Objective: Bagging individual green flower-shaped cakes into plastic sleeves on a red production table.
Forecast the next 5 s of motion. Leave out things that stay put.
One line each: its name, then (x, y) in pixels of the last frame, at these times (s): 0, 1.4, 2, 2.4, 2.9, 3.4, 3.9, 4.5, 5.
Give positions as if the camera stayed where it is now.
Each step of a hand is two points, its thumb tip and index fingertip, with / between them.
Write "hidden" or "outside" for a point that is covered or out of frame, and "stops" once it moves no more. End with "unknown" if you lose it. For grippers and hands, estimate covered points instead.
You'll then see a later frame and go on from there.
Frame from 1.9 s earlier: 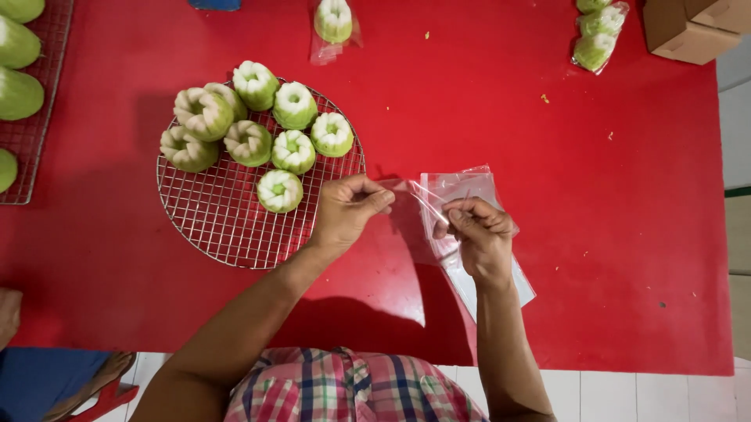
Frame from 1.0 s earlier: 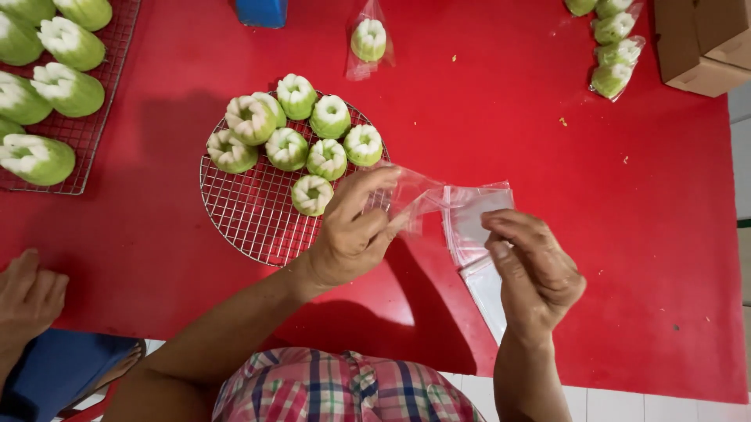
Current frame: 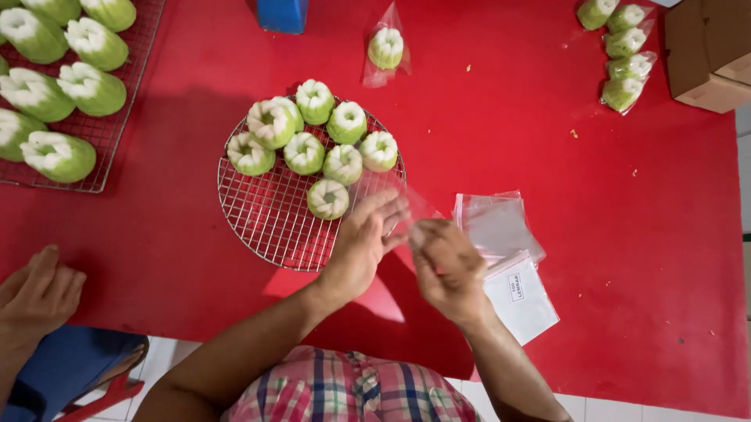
green flower-shaped cake: (327, 199) (327, 199) (331, 196) (318, 221) (305, 200) (302, 182) (312, 156) (310, 138) (317, 142)
clear plastic sleeve: (387, 206) (264, 223) (231, 200) (245, 184) (265, 175) (274, 154) (297, 104) (310, 102) (308, 98)
left hand: (378, 215)/(393, 192) (252, 189)/(251, 174) (200, 163)/(221, 149) (220, 155)/(236, 130) (239, 146)/(261, 128) (284, 106)/(297, 110) (316, 178)/(273, 124) (299, 175)/(271, 131) (292, 157)/(289, 145)
right hand: (415, 245)/(408, 237) (341, 245)/(342, 230) (322, 211)/(346, 189) (336, 249)/(329, 221) (306, 232)/(321, 201) (294, 210)/(319, 163) (315, 194)/(330, 145) (315, 167)/(341, 133) (307, 166)/(337, 132)

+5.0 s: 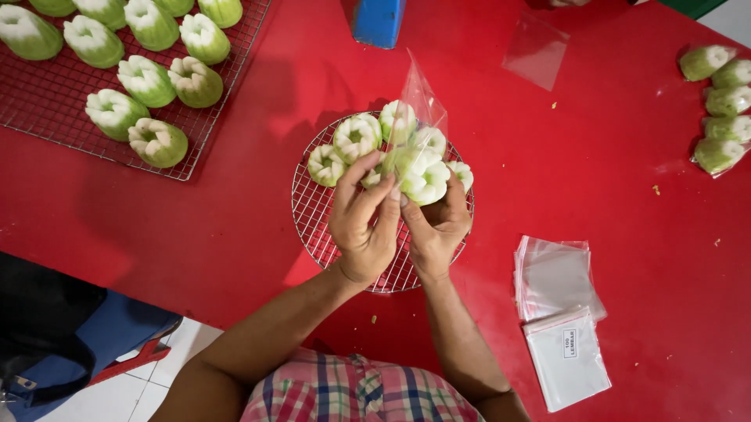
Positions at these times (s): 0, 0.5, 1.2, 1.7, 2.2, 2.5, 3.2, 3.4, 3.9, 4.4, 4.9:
green flower-shaped cake: (420, 177) (417, 177) (421, 179) (422, 165) (425, 159) (429, 161) (425, 155) (413, 159) (417, 162) (412, 158) (399, 169)
clear plastic sleeve: (418, 131) (414, 129) (420, 124) (424, 117) (442, 115) (443, 115) (417, 128) (405, 132) (414, 143) (413, 147) (401, 171)
left hand: (393, 189)/(395, 178) (381, 162)/(380, 156) (401, 157)/(401, 164) (415, 185)/(416, 184) (408, 189)/(399, 158) (405, 196)/(399, 170) (423, 207)/(419, 195) (421, 180)/(387, 126) (421, 201)/(427, 161) (417, 210)/(430, 169) (430, 225)/(436, 189)
right hand: (399, 196)/(435, 166) (398, 199)/(437, 164) (399, 199)/(435, 169) (405, 195)/(443, 157) (409, 189)/(433, 159) (405, 190)/(425, 164) (402, 174)/(420, 157) (399, 183)/(437, 147) (402, 183)/(435, 154) (398, 180)/(431, 150) (392, 191)/(413, 158)

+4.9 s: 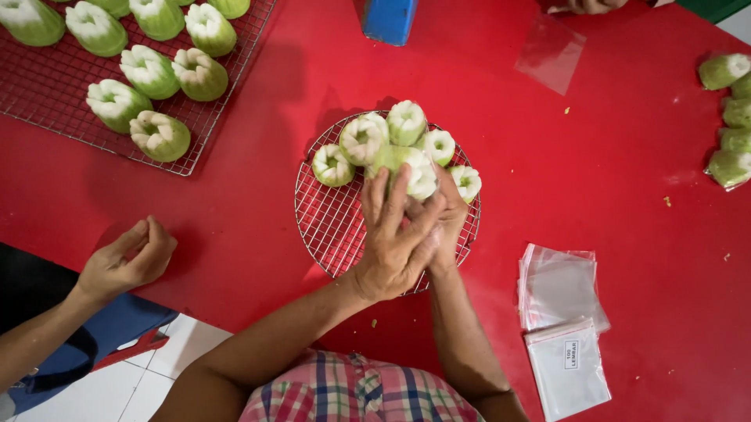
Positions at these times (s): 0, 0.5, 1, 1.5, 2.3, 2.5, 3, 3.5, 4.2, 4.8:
green flower-shaped cake: (406, 173) (363, 185) (412, 186) (423, 219) (433, 246) (451, 246) (495, 276) (566, 282) (544, 280) (499, 271)
clear plastic sleeve: (408, 176) (362, 190) (414, 193) (424, 226) (437, 251) (454, 251) (497, 275) (567, 278) (544, 277) (500, 267)
red plastic stool: hidden hidden hidden hidden hidden hidden hidden outside outside (262, 413)
left hand: (436, 233)/(444, 197) (324, 150)/(357, 147) (364, 153)/(392, 136) (391, 158)/(412, 168) (444, 184)/(447, 206) (415, 178)/(440, 191) (334, 251)/(346, 236) (116, 193)/(123, 200) (330, 402)/(305, 400) (304, 281)/(300, 261)
right hand: (398, 195)/(421, 162) (374, 223)/(427, 167) (404, 219)/(435, 172) (416, 247)/(443, 200) (413, 277)/(452, 239) (434, 269)/(468, 242) (477, 299)/(515, 269) (557, 307)/(576, 266) (540, 311)/(561, 270) (487, 296)/(523, 258)

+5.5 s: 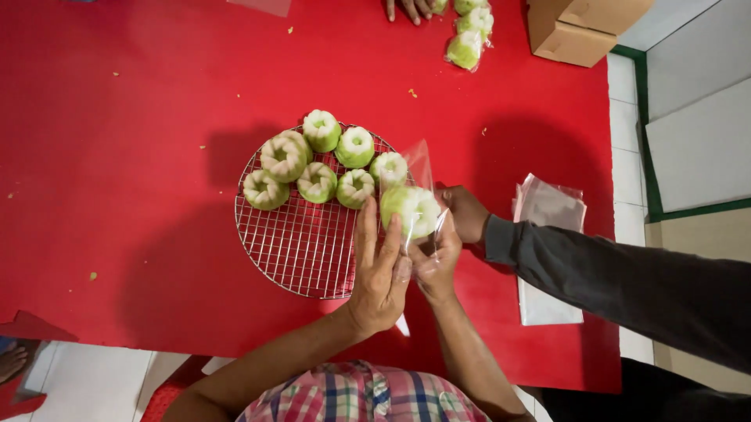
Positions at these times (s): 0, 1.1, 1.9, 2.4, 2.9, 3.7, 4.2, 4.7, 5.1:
green flower-shaped cake: (411, 212) (386, 180) (314, 144) (262, 64) (250, 77) (252, 57) stops
clear plastic sleeve: (415, 205) (389, 181) (323, 158) (274, 73) (255, 85) (263, 62) stops
clear plastic sleeve: hidden hidden hidden hidden hidden (538, 210) (517, 212) (480, 222) (478, 231)
left hand: (406, 257)/(399, 213) (410, 237)/(410, 195) (325, 109)/(310, 103) (241, 29)/(241, 51) (217, 48)/(222, 47) (413, 172)/(417, 173) (488, 224)/(460, 188) (459, 227)/(454, 229) (451, 242)/(445, 249)
right hand: (397, 236)/(423, 204) (366, 200)/(391, 170) (312, 166)/(328, 123) (285, 76)/(267, 47) (309, 48)/(308, 52) (518, 210)/(523, 212) (547, 218)/(544, 226) (517, 249)/(504, 222) (529, 242)/(533, 225)

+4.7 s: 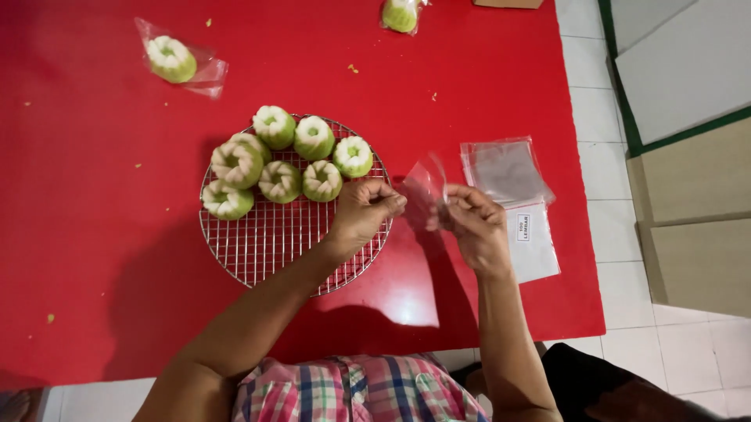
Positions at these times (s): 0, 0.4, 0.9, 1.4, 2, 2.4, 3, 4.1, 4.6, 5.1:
green flower-shaped cake: (352, 156) (352, 156) (352, 156) (352, 156) (352, 156) (352, 156) (352, 156) (355, 160) (351, 216) (309, 235)
clear plastic sleeve: (425, 190) (419, 200) (414, 203) (393, 224) (326, 229) (272, 229) (259, 260) (224, 227) (221, 210) (246, 212)
left hand: (406, 199)/(403, 201) (396, 215)/(392, 222) (393, 233)/(383, 238) (368, 239)/(361, 243) (310, 293)/(287, 159) (259, 197)/(268, 174) (239, 226)/(238, 213) (182, 197)/(203, 188) (181, 185)/(195, 161) (207, 197)/(209, 157)
right hand: (460, 210)/(447, 186) (468, 202)/(468, 185) (403, 246)/(418, 206) (394, 238)/(396, 236) (371, 223)/(350, 225) (293, 308)/(275, 246) (259, 296)/(235, 270) (350, 179)/(357, 142) (359, 245)/(350, 207) (319, 266)/(308, 227)

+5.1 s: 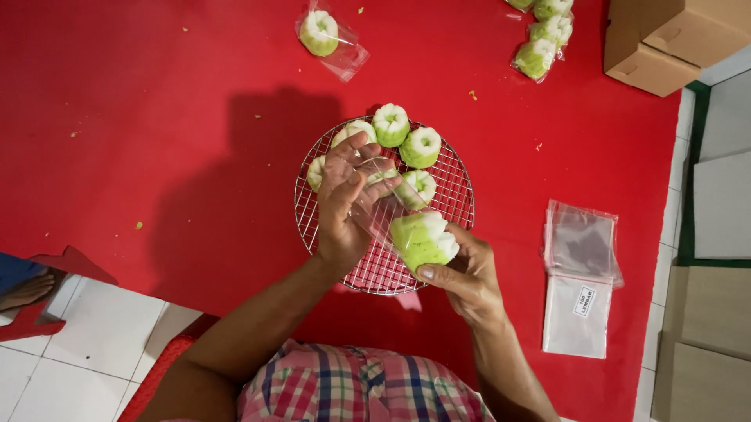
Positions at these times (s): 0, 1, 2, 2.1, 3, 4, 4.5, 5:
green flower-shaped cake: (424, 240) (409, 217) (408, 191) (413, 188) (422, 157) (414, 153) (415, 140) (405, 136)
clear plastic sleeve: (375, 199) (376, 183) (388, 145) (392, 140) (417, 122) (406, 127) (411, 120) (402, 115)
left hand: (356, 175)/(357, 137) (352, 167)/(357, 135) (374, 144)/(383, 130) (379, 149)/(387, 131) (412, 204)/(415, 176) (409, 179)/(416, 163) (432, 191)/(438, 176) (428, 188)/(433, 174)
right hand: (423, 273)/(421, 232) (398, 247)/(413, 209) (394, 216)/(441, 185) (396, 213)/(444, 182) (415, 184)/(430, 164) (405, 179)/(431, 152) (408, 172)/(438, 143) (402, 170)/(430, 143)

